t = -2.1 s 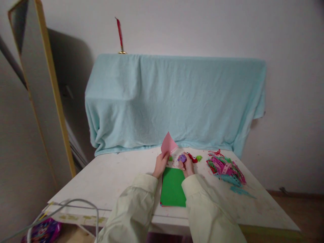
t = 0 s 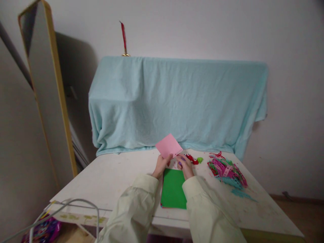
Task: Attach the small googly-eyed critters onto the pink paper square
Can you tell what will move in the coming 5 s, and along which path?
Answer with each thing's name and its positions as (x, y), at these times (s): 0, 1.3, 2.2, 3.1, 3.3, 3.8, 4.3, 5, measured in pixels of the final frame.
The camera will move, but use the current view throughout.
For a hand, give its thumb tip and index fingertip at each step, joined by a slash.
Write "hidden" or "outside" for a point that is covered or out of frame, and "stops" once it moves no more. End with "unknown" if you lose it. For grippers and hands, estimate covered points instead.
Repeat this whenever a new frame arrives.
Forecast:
right hand: (177, 158)/(178, 157) (183, 155)/(184, 155) stops

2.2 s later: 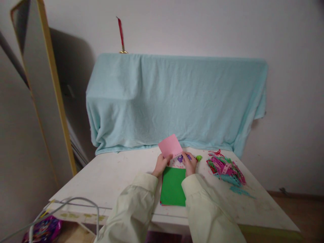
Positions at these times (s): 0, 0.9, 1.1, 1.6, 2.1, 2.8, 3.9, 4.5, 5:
pink paper square: (171, 146) (170, 146) (170, 147) (170, 146) (170, 146) (170, 146) (163, 143) stops
purple googly-eyed critter: (180, 159) (180, 159) (180, 159) (180, 159) (180, 159) (180, 159) (173, 161) stops
left hand: (172, 155)/(170, 162) (171, 155)/(170, 161) (171, 155)/(170, 161) (171, 155)/(170, 161) (171, 155)/(170, 161) (171, 155)/(170, 162) (164, 151)/(167, 156) stops
right hand: (183, 153)/(184, 153) (183, 153)/(183, 154) (183, 153)/(183, 154) (183, 153)/(183, 154) (183, 153)/(183, 154) (183, 153)/(183, 154) (172, 163)/(172, 158) (175, 159)/(174, 154) (183, 157)/(187, 149)

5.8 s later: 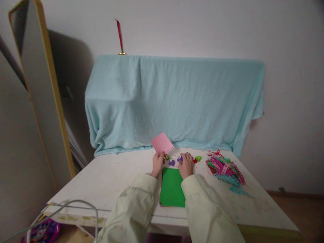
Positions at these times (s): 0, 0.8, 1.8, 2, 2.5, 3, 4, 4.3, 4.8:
pink paper square: (163, 144) (161, 143) (162, 146) (162, 147) (169, 145) (170, 145) (171, 146) (169, 144) (173, 147)
purple googly-eyed critter: hidden (187, 153) (178, 153) (177, 155) (177, 153) (176, 155) stops
left hand: (164, 152)/(167, 157) (165, 152)/(168, 156) (169, 153)/(172, 156) (170, 154)/(172, 159) (172, 155)/(170, 162) (171, 154)/(170, 162) (172, 154)/(171, 158) (170, 153)/(170, 160) (170, 156)/(172, 156)
right hand: (183, 161)/(181, 154) (186, 154)/(188, 149) (177, 155)/(179, 149) (175, 157)/(177, 150) (177, 156)/(178, 150) (175, 157)/(177, 151) (174, 157)/(176, 152) stops

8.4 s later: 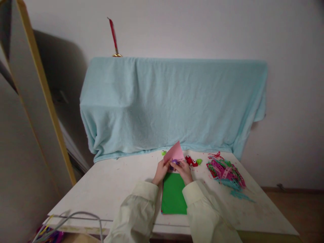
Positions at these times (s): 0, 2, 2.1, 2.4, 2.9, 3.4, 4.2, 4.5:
pink paper square: (174, 153) (168, 149) stops
purple googly-eyed critter: (175, 162) (180, 162) (180, 162) (182, 164) (181, 167) (183, 167) (188, 168) (188, 168)
right hand: (173, 164)/(173, 161) (183, 158)/(178, 161) (184, 158)/(178, 161) (179, 162)/(180, 160) (178, 163)/(178, 162) (185, 162)/(181, 157) (200, 166)/(201, 158) (198, 168)/(199, 160)

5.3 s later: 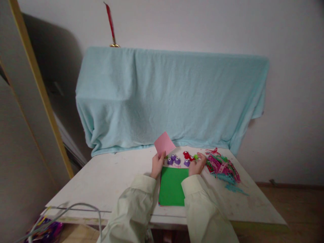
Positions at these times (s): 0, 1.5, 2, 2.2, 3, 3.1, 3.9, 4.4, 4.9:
green googly-eyed critter: (196, 157) (189, 150) (186, 151) (186, 151) (177, 154) stops
right hand: (195, 163)/(198, 154) (190, 153)/(196, 146) (187, 154)/(188, 147) (186, 154)/(188, 148) (177, 158)/(178, 152) (177, 157)/(177, 152) (174, 160)/(177, 154) stops

